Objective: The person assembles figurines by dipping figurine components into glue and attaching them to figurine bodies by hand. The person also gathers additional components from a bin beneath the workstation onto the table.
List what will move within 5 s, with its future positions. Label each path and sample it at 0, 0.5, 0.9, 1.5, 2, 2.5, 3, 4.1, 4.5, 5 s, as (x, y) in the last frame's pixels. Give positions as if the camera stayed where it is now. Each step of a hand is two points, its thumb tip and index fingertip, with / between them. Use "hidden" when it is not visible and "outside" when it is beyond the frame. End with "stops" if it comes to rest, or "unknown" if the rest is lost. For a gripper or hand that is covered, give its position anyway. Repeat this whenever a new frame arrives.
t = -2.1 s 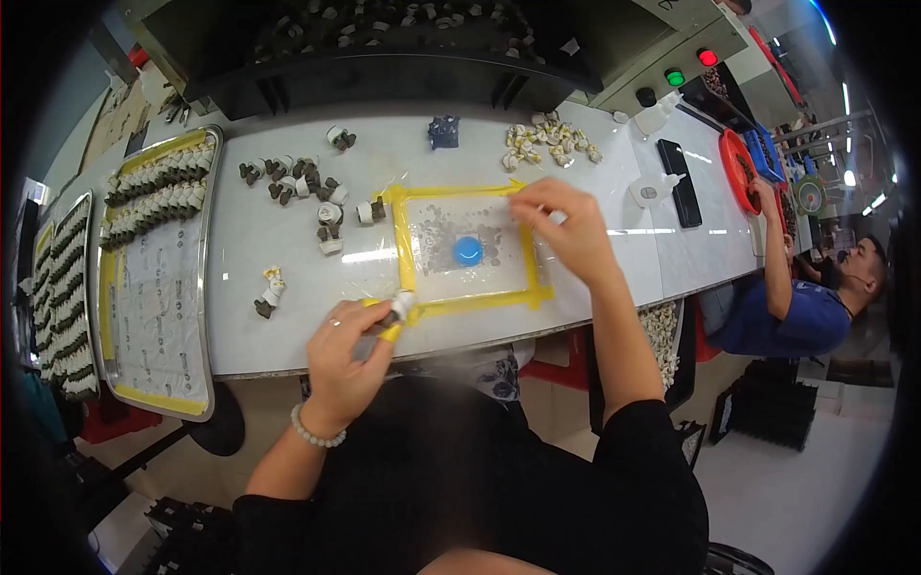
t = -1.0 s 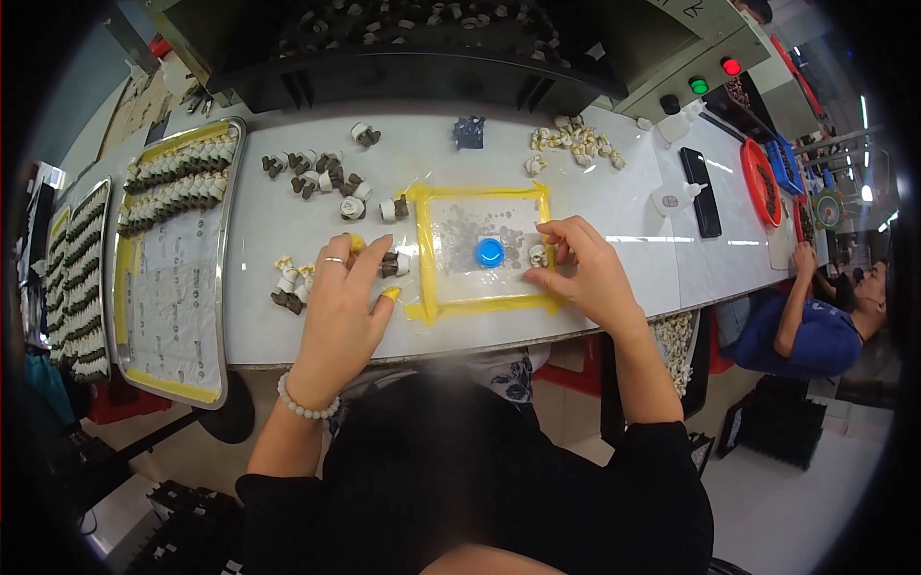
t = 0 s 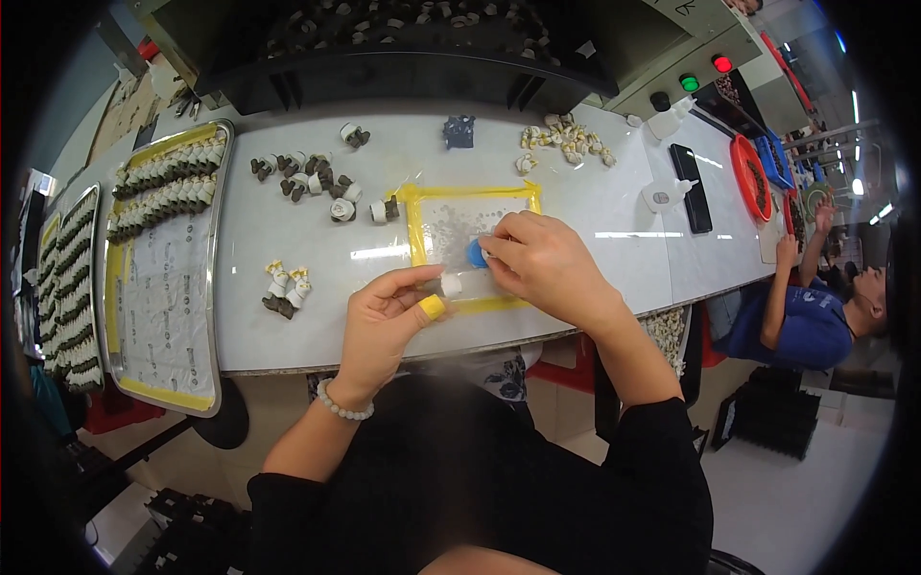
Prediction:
white and olive figurine body: (445, 286) (447, 286) (442, 294) (451, 306) (298, 290) stops
white and gold figurine head: (486, 252) (480, 272) (462, 288) (468, 302) (308, 276) stops
white and olive figurine body: (384, 211) (384, 211) (384, 211) (384, 211) (384, 211) (410, 254) (437, 297) (454, 288) (456, 293) (458, 306)
white and gold figurine head: (525, 164) (525, 164) (525, 164) (525, 164) (526, 163) (524, 237) (491, 251) (479, 280) (476, 287) (474, 303)
left hand: (437, 302)/(435, 269) (436, 303)/(433, 275) (431, 305)/(431, 282) (440, 318)/(444, 296) (324, 312)/(322, 281) (397, 244)/(406, 219) (427, 305)/(428, 268) (439, 304)/(439, 276) (444, 307)/(444, 281) (439, 319)/(442, 298)
right hand: (499, 259)/(491, 244) (491, 282)/(477, 256) (474, 298)/(460, 272) (483, 303)/(467, 282) (538, 168)/(527, 152) (539, 249)/(532, 229) (504, 258)/(496, 240) (489, 292)/(477, 265) (488, 299)/(474, 274) (502, 281)/(490, 263)

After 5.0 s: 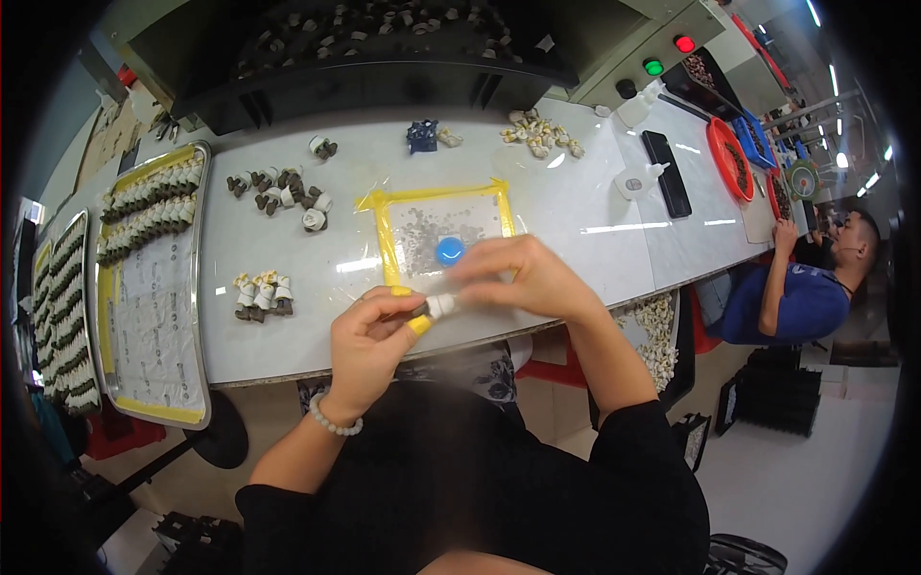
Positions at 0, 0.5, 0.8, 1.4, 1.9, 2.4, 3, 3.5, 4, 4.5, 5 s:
white and olive figurine body: (283, 299) (283, 299) (283, 299) (283, 299) (283, 299) (283, 299) (283, 299) (283, 299) (283, 299) (283, 299) (261, 289)
white and gold figurine head: (283, 282) (283, 282) (283, 282) (283, 282) (283, 282) (283, 282) (283, 282) (283, 282) (283, 282) (283, 282) (265, 270)
white and olive figurine body: (433, 306) (309, 298) hidden hidden hidden hidden (296, 303) stops
white and gold figurine head: (449, 302) (314, 278) hidden hidden hidden hidden (303, 281) stops
white and olive figurine body: (315, 220) (315, 220) (325, 223) (370, 262) (366, 267) (364, 274) (425, 288) (434, 300) (439, 305) (343, 320) (316, 315)
white and gold figurine head: hidden (537, 141) (507, 211) (505, 254) (461, 249) (455, 244) (461, 270) (452, 291) (454, 295) (368, 305) hidden
left hand: (417, 321)/(418, 300) (318, 305)/(307, 273) (320, 245)/(322, 211) (357, 278)/(373, 247) (363, 294)/(370, 257) (359, 290)/(361, 259) (424, 305)/(419, 270) (427, 312)/(423, 292) (433, 318)/(431, 298) (270, 318)/(245, 289) (268, 306)/(258, 276)
right hand: (477, 279)/(463, 262) (538, 150)/(542, 135) (513, 218)/(504, 199) (516, 263)/(509, 244) (474, 256)/(466, 241) (473, 255)/(465, 244) (472, 281)/(459, 256) (467, 296)/(447, 273) (467, 303)/(447, 285) (383, 311)/(359, 296) (356, 301)/(330, 291)

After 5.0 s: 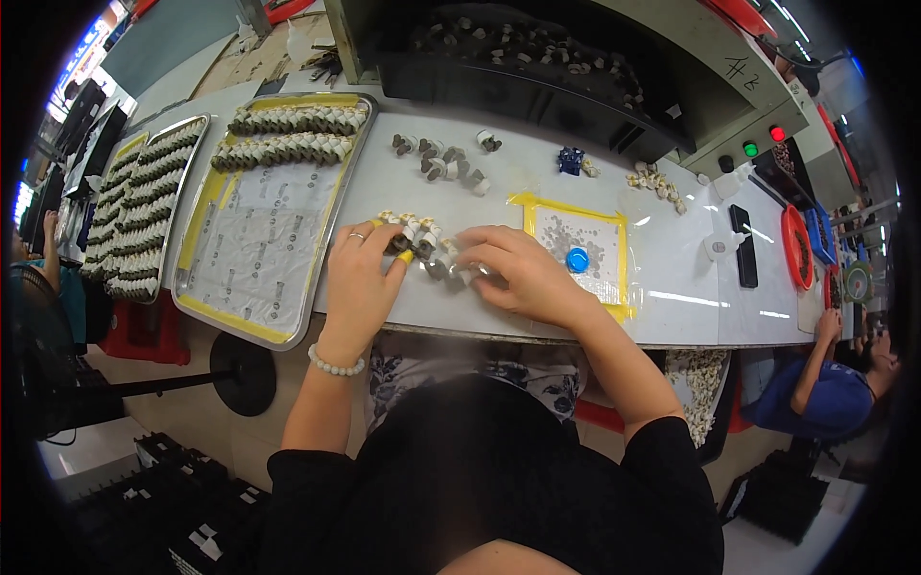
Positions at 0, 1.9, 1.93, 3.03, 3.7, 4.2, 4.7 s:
bunch of assembled white and olive figurines: (417, 244) (417, 235) (419, 234) (429, 238) (304, 196) (306, 181) (303, 180)
left hand: (396, 260)/(396, 230) (424, 239)/(404, 214) (424, 239)/(403, 213) (439, 268)/(417, 222) (320, 218)/(285, 192) (325, 199)/(294, 179) (240, 180)/(211, 172)
right hand: (483, 279)/(466, 262) (461, 262)/(450, 245) (462, 262)/(450, 246) (459, 259)/(461, 249) (470, 261)/(468, 245) (470, 266)/(468, 252) unknown

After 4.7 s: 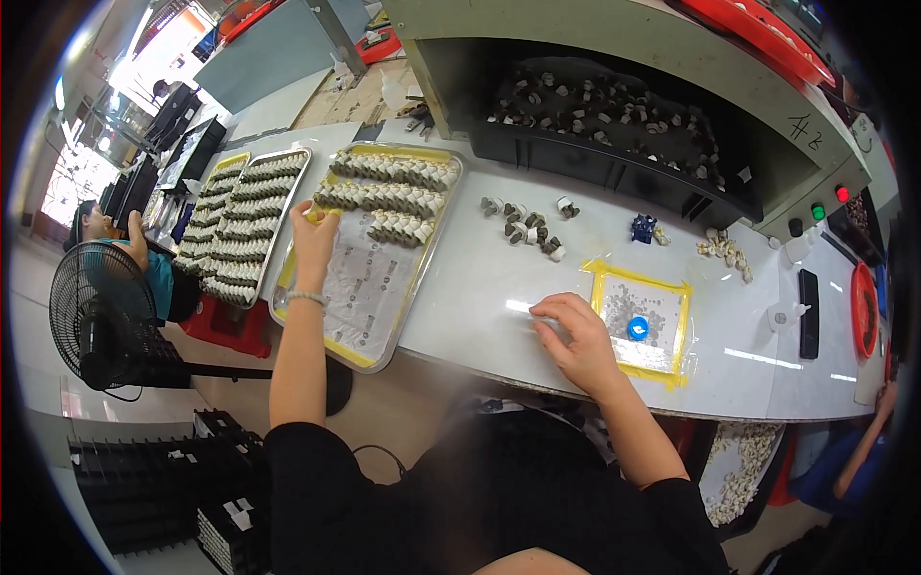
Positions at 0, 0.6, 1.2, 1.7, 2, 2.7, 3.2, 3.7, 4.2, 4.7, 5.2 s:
white and olive figurine body: (553, 249) (553, 249) (553, 249) (553, 249) (553, 249) (551, 261) (558, 310) (559, 323) stops
small pile of white and gold figurine heads: (725, 252) (725, 252) (725, 252) (725, 252) (725, 252) (725, 252) (719, 244) (707, 300) (721, 330) stops
handful of white and gold figurine heads: hidden hidden hidden hidden hidden hidden hidden hidden hidden (744, 445) (738, 415)
left hand: (341, 216)/(314, 204) (337, 206)/(323, 187) (357, 212)/(350, 210) (364, 222)/(361, 213) (519, 266)/(539, 227) (540, 275)/(560, 259) (541, 318)/(565, 293) (536, 332)/(561, 310) (547, 341)/(553, 296) (549, 349)/(540, 294) (543, 347)/(534, 292)

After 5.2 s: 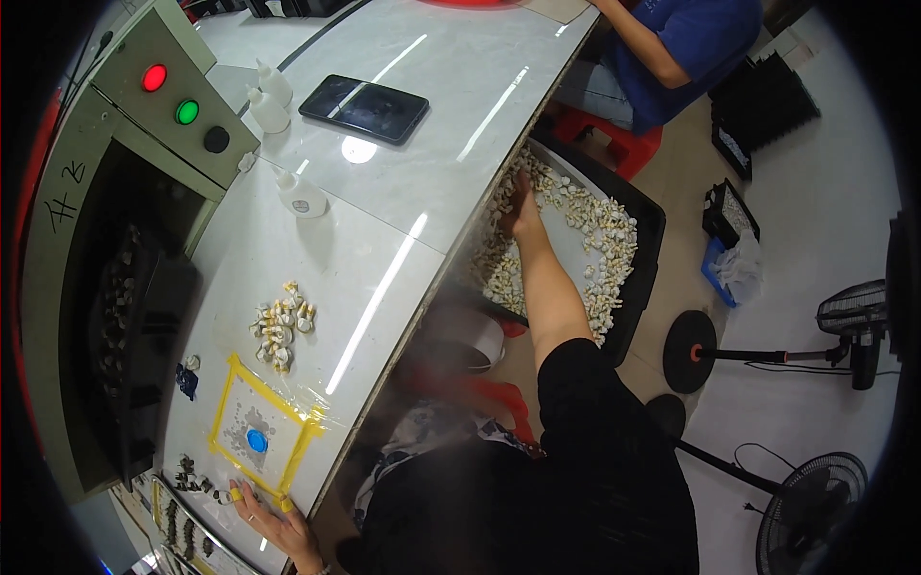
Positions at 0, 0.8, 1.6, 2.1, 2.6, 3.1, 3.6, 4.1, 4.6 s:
handful of white and gold figurine heads: (507, 201) (525, 215) (380, 228) (267, 257) stops
handful of white and gold figurine heads: hidden hidden hidden hidden hidden hidden (486, 235) (494, 234) (556, 224)
right hand: (524, 168)/(507, 177) (534, 188)/(516, 185) (389, 167)/(359, 180) (259, 218)/(260, 191) (560, 221)/(557, 226) (517, 219)/(496, 235) (499, 198)/(471, 211) (494, 214)/(484, 213) (567, 211)/(555, 198)

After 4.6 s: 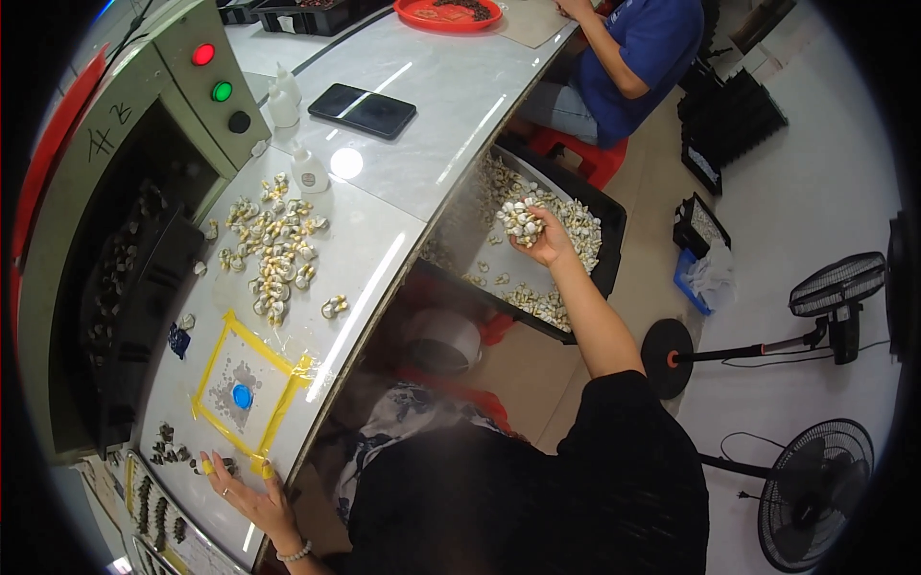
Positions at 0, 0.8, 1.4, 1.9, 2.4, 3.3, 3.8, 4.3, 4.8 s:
white and olive figurine body: (227, 466) (227, 466) (227, 466) (235, 467) (235, 470) (238, 455) (247, 445) (248, 440) (255, 440)
handful of white and gold figurine heads: (521, 221) (279, 219) (252, 223) stops
white and gold figurine head: (335, 306) (335, 306) (344, 294) (268, 374) (271, 372) (245, 392) (246, 391) (242, 411) (258, 428)
left hand: (262, 465)/(213, 454) (279, 458)/(226, 450) (256, 494)/(213, 478) (256, 479)/(241, 453) (255, 469)/(232, 457) (242, 453)/(243, 424) (260, 446)/(251, 429) (263, 444)/(252, 426) (267, 445)/(260, 428)
right hand: (530, 208)/(519, 198) (260, 192)/(261, 192) (365, 304)/(346, 281) (289, 370)/(263, 364) (294, 367)/(267, 363) (264, 385)/(245, 380) (264, 386)/(252, 381) (260, 408)/(240, 398) (275, 427)/(255, 417)

